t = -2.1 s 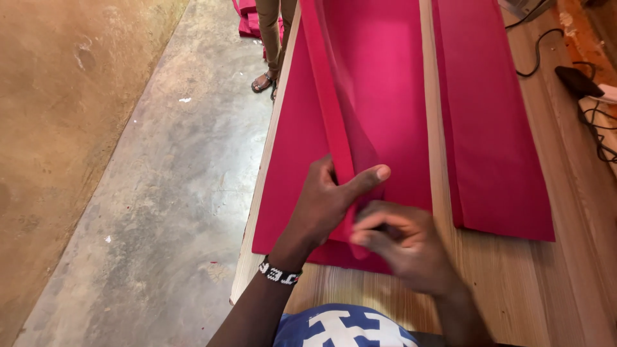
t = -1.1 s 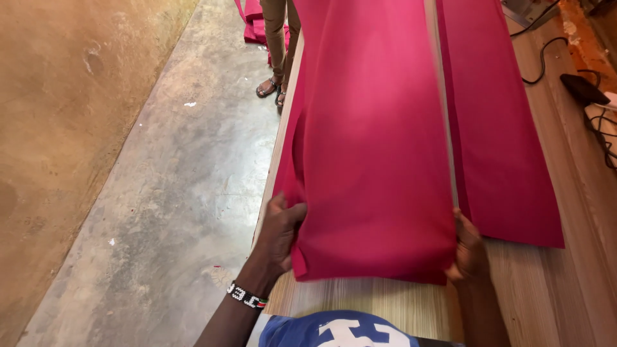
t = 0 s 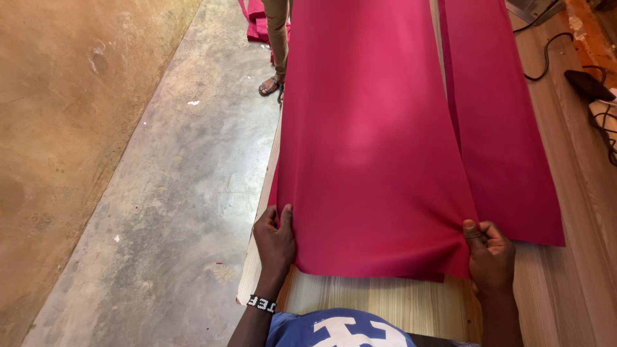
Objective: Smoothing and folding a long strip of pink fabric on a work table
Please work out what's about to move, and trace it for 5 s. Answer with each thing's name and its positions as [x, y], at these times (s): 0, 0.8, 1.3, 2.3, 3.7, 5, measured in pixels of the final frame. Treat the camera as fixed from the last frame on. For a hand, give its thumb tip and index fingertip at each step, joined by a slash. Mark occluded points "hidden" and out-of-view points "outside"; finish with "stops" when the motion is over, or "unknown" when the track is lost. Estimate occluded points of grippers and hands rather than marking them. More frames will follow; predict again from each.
long pink fabric strip: [370, 135] [369, 135] [365, 133] [364, 133] [357, 133] [361, 138]
left hand: [287, 205]/[282, 227] [277, 218]/[278, 221] [269, 221]/[271, 224] [270, 225]/[270, 230] [264, 241]/[262, 248] [324, 266]/[329, 255]
right hand: [469, 220]/[472, 241] [456, 226]/[463, 244] [446, 229]/[452, 247] [442, 231]/[448, 247] [433, 258]/[441, 265] [404, 282]/[405, 271]

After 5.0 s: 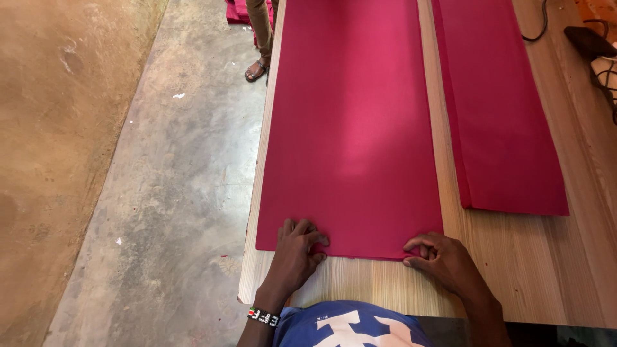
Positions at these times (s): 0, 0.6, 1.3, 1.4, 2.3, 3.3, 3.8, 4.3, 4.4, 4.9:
long pink fabric strip: [497, 98] [497, 98] [499, 90] [499, 91] [447, 82] [345, 104] [350, 105] [348, 112] stops
left hand: [323, 255]/[327, 244] [321, 255]/[325, 244] [321, 255]/[323, 244] [320, 255]/[322, 246] [337, 246]/[331, 233] [266, 202]/[276, 206] [281, 207]/[280, 209] [266, 221]/[265, 226] [263, 224]/[262, 228] [259, 232]/[260, 237]
right hand: [404, 263]/[405, 252] [462, 189]/[478, 179] [481, 190]/[485, 197] [482, 191]/[487, 192] [495, 178]/[523, 179] [463, 212]/[460, 205] [458, 218]/[461, 216] [444, 238]/[448, 237] [443, 241]/[446, 241] [439, 246]/[445, 251]

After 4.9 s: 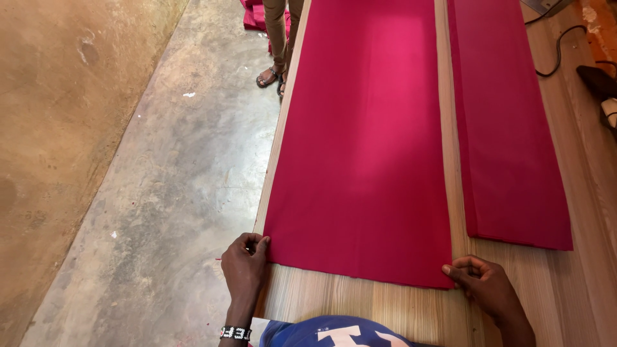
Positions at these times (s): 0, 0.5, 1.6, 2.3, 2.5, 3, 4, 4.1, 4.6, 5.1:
long pink fabric strip: [504, 120] [504, 120] [504, 120] [504, 120] [543, 114] [529, 114] [395, 115] [383, 113] [378, 131] [357, 95]
left hand: [266, 239]/[266, 243] [262, 239]/[263, 244] [261, 239]/[262, 244] [260, 242]/[260, 249] [260, 241]/[260, 249] [261, 238]/[259, 247] [437, 205]/[413, 211] [403, 196]/[385, 217] [323, 198]/[297, 178] [376, 158]/[386, 141]
right hand: [444, 269]/[450, 274] [441, 269]/[446, 275] [439, 274]/[452, 280] [473, 224]/[494, 216] [492, 223]/[493, 222] [490, 220]/[491, 220] [407, 244]/[432, 245] [388, 251]/[415, 250] [449, 230]/[488, 234] [413, 164]/[409, 160]

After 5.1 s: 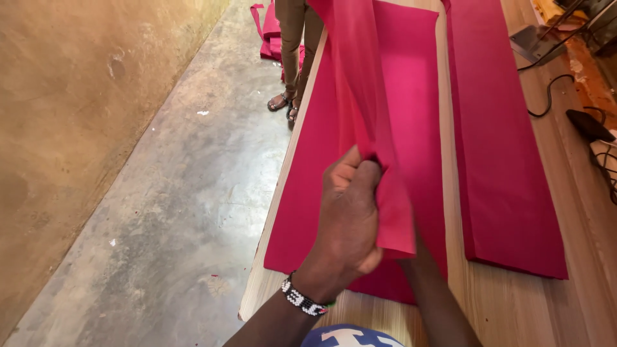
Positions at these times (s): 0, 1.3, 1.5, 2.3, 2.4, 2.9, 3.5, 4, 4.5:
long pink fabric strip: [368, 120] [389, 154] [384, 154] [374, 153] [374, 153] [374, 155] [369, 155] [366, 155] [364, 156]
left hand: [382, 177]/[390, 162] [303, 235]/[294, 248] [293, 239]/[294, 246] [283, 241]/[281, 253] [283, 242]/[281, 253] [282, 246]/[282, 255] [282, 246]/[277, 258] [281, 247]/[275, 260] [277, 248]/[271, 260]
right hand: [414, 187]/[410, 184] [483, 262]/[472, 260] [467, 272]/[462, 264] [452, 277]/[466, 281] [452, 277]/[464, 282] [447, 279]/[463, 287] [444, 273]/[461, 282] [441, 275]/[456, 281] [435, 276]/[447, 287]

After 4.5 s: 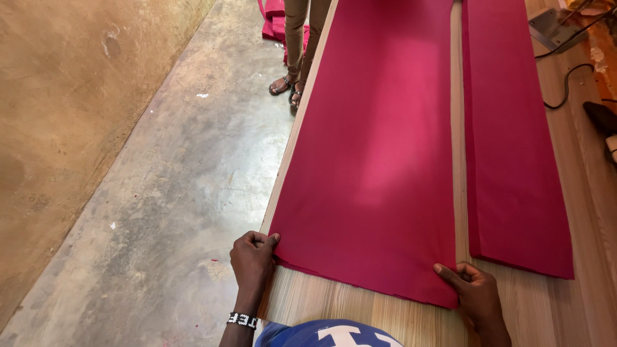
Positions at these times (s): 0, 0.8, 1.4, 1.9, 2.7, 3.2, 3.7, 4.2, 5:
long pink fabric strip: [374, 145] [412, 141] [412, 141] [412, 141] [412, 141] [412, 141] [412, 141] hidden hidden
long pink fabric strip: [511, 134] [511, 134] [524, 141] [523, 140] [379, 144] [386, 150] [379, 143] stops
left hand: [276, 235]/[270, 247] [266, 248]/[263, 254] [271, 236]/[271, 244] [269, 227]/[268, 235] [420, 248]/[407, 221] [296, 230]/[297, 239] [282, 232]/[282, 239] [278, 235]/[274, 244] [271, 239]/[270, 245]
right hand: [436, 268]/[448, 279] [468, 277]/[471, 288] [493, 243]/[495, 240] [506, 237]/[516, 251] [421, 265]/[430, 264] [474, 259]/[484, 268] [459, 269]/[466, 282] [452, 286]/[459, 296] [445, 291]/[450, 303]

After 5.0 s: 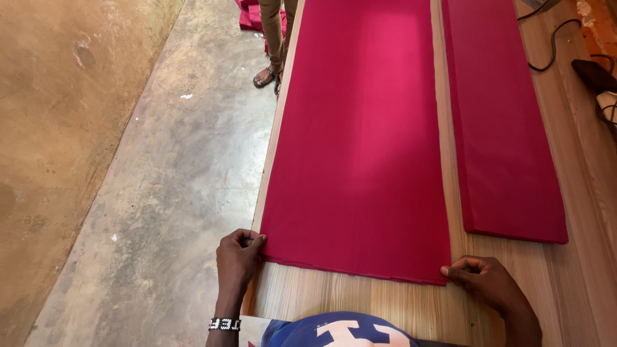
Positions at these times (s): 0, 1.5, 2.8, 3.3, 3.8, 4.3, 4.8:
left hand: [263, 236]/[263, 243] [262, 237]/[260, 249] [271, 229]/[264, 228] [260, 239]/[255, 235] stops
right hand: [441, 269]/[447, 280] [435, 245]/[446, 248] [339, 269]/[355, 253] [403, 272]/[401, 262] [407, 270]/[407, 269] [405, 273]/[407, 273] [405, 272]/[407, 276]

